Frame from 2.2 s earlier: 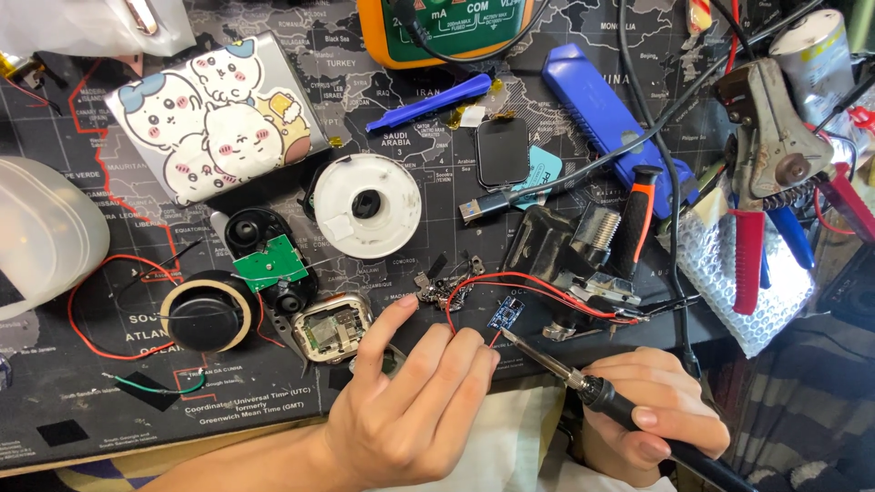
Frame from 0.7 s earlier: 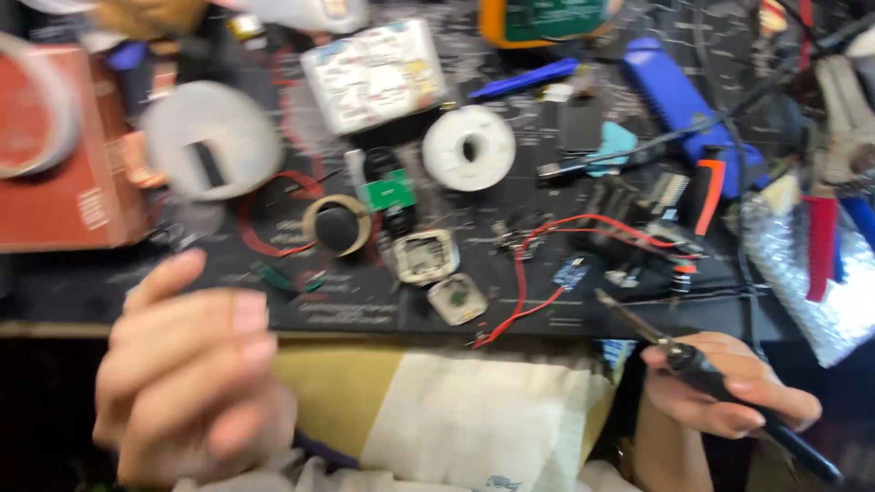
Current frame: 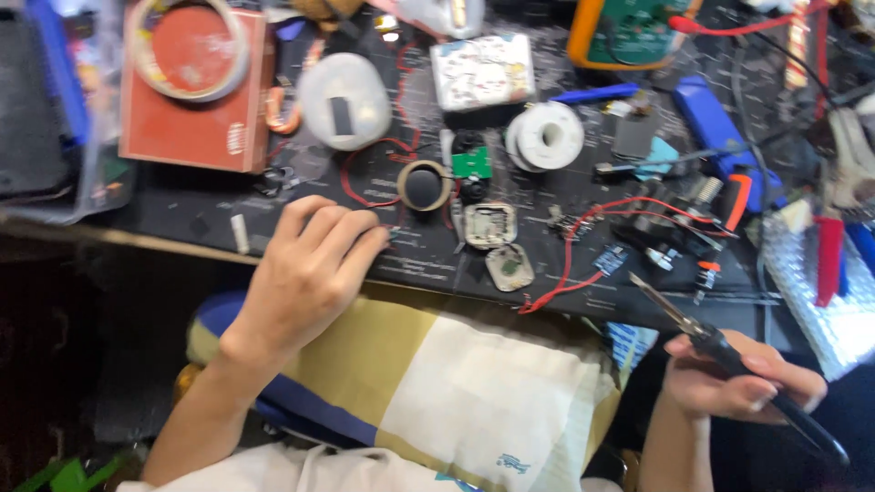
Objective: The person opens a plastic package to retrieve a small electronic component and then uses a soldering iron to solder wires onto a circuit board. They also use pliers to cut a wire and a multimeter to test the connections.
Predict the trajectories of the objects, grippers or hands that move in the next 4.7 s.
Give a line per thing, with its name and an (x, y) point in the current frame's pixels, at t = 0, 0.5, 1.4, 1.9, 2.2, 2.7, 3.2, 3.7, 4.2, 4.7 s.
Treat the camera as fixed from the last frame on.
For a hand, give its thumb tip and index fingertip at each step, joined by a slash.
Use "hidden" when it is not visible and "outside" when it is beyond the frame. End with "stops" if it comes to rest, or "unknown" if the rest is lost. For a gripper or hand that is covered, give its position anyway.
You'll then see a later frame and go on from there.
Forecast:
black soldering iron: (725, 355) (724, 372) (717, 359) (716, 353) (711, 345) (705, 344) (706, 347) (712, 347) (710, 345) (741, 363)
left hand: (381, 230)/(380, 237) (580, 293)/(576, 291) (608, 266)/(609, 268) (603, 265)/(605, 267) (602, 264)/(605, 265) (602, 261)/(604, 263) stops
right hand: (764, 396)/(760, 360) (763, 402)/(756, 379) (773, 392)/(756, 376) (761, 380)/(742, 368) (756, 367)/(733, 357) (751, 361)/(725, 357) (752, 362)/(727, 357) (759, 361)/(733, 357) (754, 359)/(731, 355) (803, 390)/(776, 376)

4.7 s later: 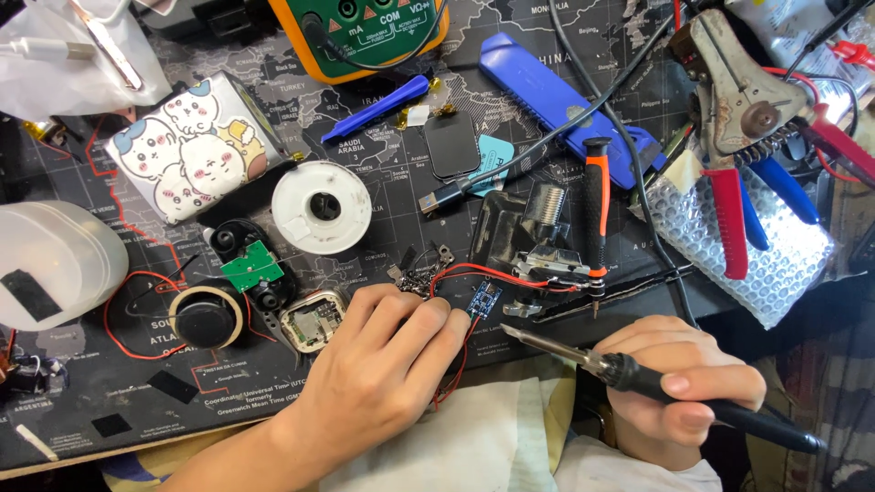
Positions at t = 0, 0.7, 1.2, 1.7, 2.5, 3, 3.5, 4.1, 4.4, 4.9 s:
black soldering iron: (643, 380) (659, 389) (631, 446) (441, 415) (767, 488) outside outside outside outside outside
left hand: (450, 321)/(453, 317) (376, 410)/(387, 375) (441, 439)/(413, 390) (416, 420)/(401, 400) (371, 390)/(411, 386) (448, 374)/(450, 375) (474, 351)/(469, 356) (492, 324)/(475, 315) (497, 314)/(476, 317) (521, 323)/(495, 319)
right hand: (709, 412)/(683, 382) (728, 434)/(698, 389) outside/(663, 489) (433, 434)/(420, 445) outside outside outside outside outside outside

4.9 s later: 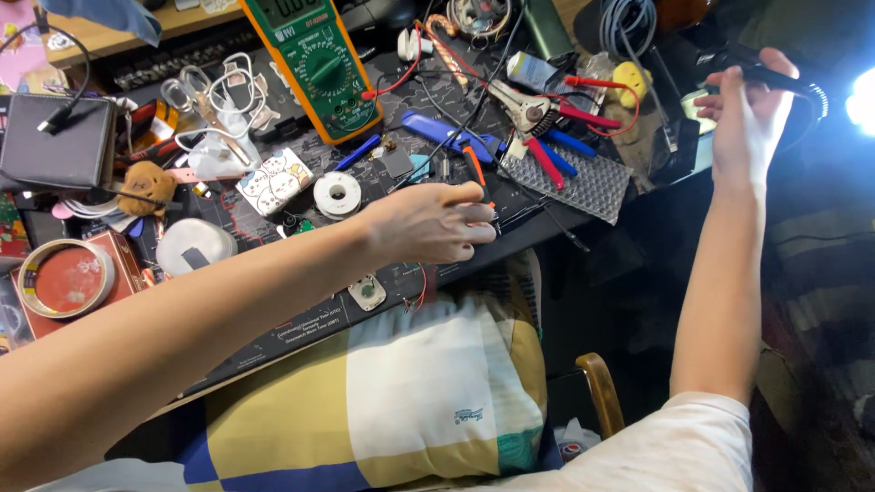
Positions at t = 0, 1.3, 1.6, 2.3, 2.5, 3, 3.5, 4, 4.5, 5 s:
red-handled wire stripper: (529, 113) (550, 91) (507, 148) (333, 376) (324, 388) (319, 382) (308, 366) (295, 379) (275, 377) (262, 372)
left hand: (460, 241)/(447, 247) (203, 357)/(180, 332) (199, 379)/(179, 349) (247, 330)/(221, 306) (287, 308)/(265, 308) (258, 320)/(251, 323) (262, 331)/(268, 325) (272, 340)/(264, 337) (253, 343)/(256, 343) (238, 338)/(237, 340)
right hand: (735, 72)/(759, 57) (561, 144)/(570, 70) unknown

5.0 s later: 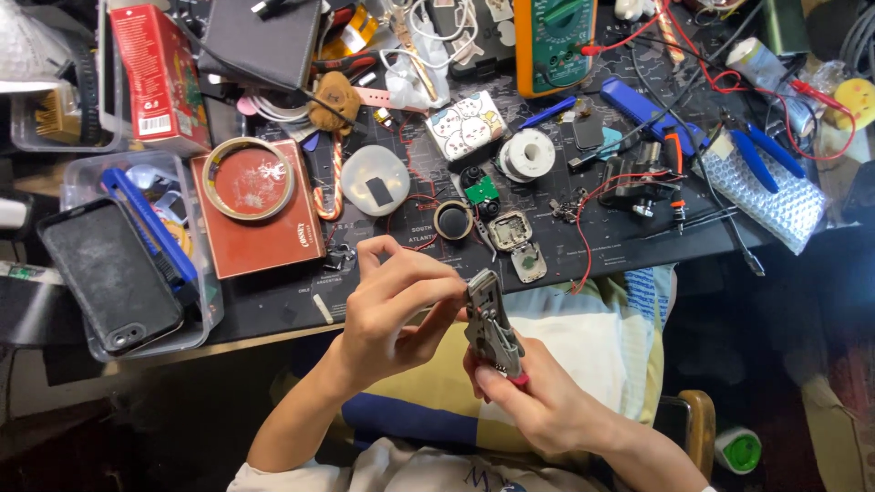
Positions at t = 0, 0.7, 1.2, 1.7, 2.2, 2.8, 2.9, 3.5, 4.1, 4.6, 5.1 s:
black soldering iron: hidden hidden hidden hidden hidden hidden hidden outside outside outside (610, 208)
red-handled wire stripper: (492, 336) (449, 313) (444, 310) (473, 298) (362, 188) (251, 201) (247, 208) stops
short green wire: hidden hidden hidden hidden hidden (225, 451) (271, 429) hidden hidden hidden hidden
left hand: (462, 293)/(462, 295) (405, 273)/(405, 274) (403, 280)/(405, 278) (357, 281)/(358, 291) (177, 362)/(189, 357) (173, 429)/(194, 414) (241, 400)/(254, 393) (557, 271)/(562, 276) (502, 283)/(502, 280) (472, 179)/(463, 186) (467, 159)/(457, 164)
right hand: (477, 367)/(479, 387) (432, 346)/(416, 345) (415, 336)/(410, 360) (443, 334)/(441, 257) (369, 237)/(362, 146) (249, 252)/(272, 156) (252, 262)/(271, 166) outside outside outside/(861, 268) (650, 219)/(659, 213)

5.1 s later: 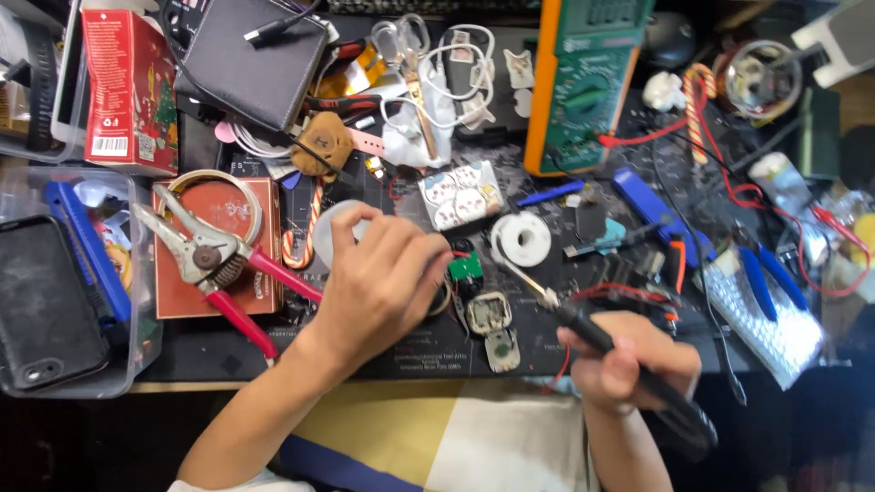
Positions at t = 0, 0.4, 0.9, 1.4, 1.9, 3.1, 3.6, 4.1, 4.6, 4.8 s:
black soldering iron: (591, 332) (572, 326) (566, 325) (565, 327) (567, 331) (582, 319) (519, 329) (556, 391) (671, 450) (686, 435)
small blue circuit board with red lead: hidden hidden hidden hidden hidden hidden (451, 364) (506, 394) (557, 421) (559, 422)
left hand: (450, 247)/(438, 251) (451, 239)/(442, 245) (447, 239)/(441, 247) (448, 239)/(440, 249) (450, 242)/(440, 252) (402, 255)/(401, 258) (446, 340)/(446, 338) (481, 429)/(477, 338) (537, 416)/(541, 361) (553, 414)/(557, 383)
right hand: (630, 353)/(642, 343) (619, 363)/(634, 343) (610, 359)/(625, 345) (604, 360)/(620, 346) (606, 358)/(616, 352) (577, 366)/(593, 341) (468, 360)/(529, 341) (497, 403)/(558, 403) (587, 432)/(673, 444) (595, 434)/(682, 449)

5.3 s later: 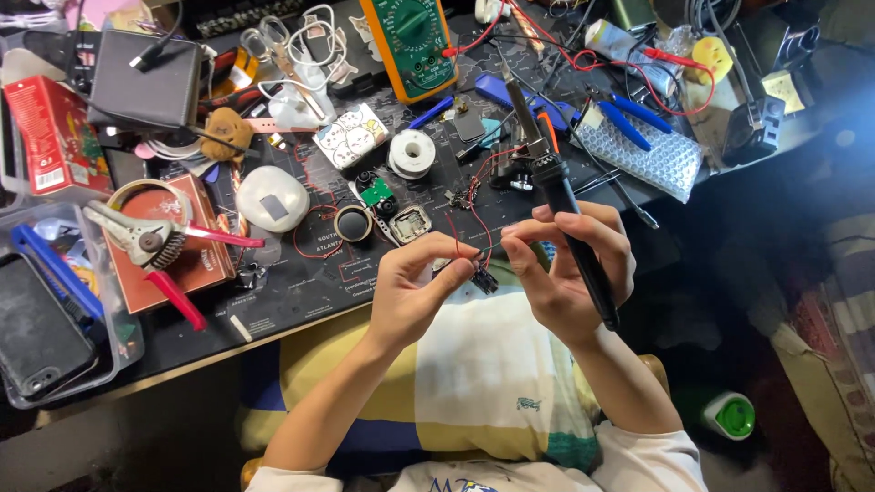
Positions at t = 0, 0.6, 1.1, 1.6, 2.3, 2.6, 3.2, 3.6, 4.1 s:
black soldering iron: (561, 198) (563, 197) (567, 204) (579, 248) (619, 192) (616, 170) (638, 158) (633, 160) (625, 134)
small blue circuit board with red lead: (484, 280) (492, 281) (484, 271) (504, 260) (528, 212) (528, 156) hidden hidden hidden
short green wire: hidden (493, 258) (492, 250) (509, 266) (545, 211) hidden hidden hidden hidden
left hand: (474, 263)/(476, 255) (480, 274)/(476, 267) (473, 268)/(470, 265) (473, 252)/(472, 244) (521, 203)/(523, 195) (512, 159)/(515, 155) (513, 148)/(508, 140) (510, 143)/(514, 140) (512, 144)/(517, 138)
right hand: (511, 241)/(564, 214) (505, 249)/(570, 221) (511, 251)/(581, 229) (534, 268)/(591, 272) (568, 214)/(621, 215) (626, 198)/(629, 194) (678, 157)/(669, 153) (686, 144)/(669, 149) (670, 108)/(654, 124)

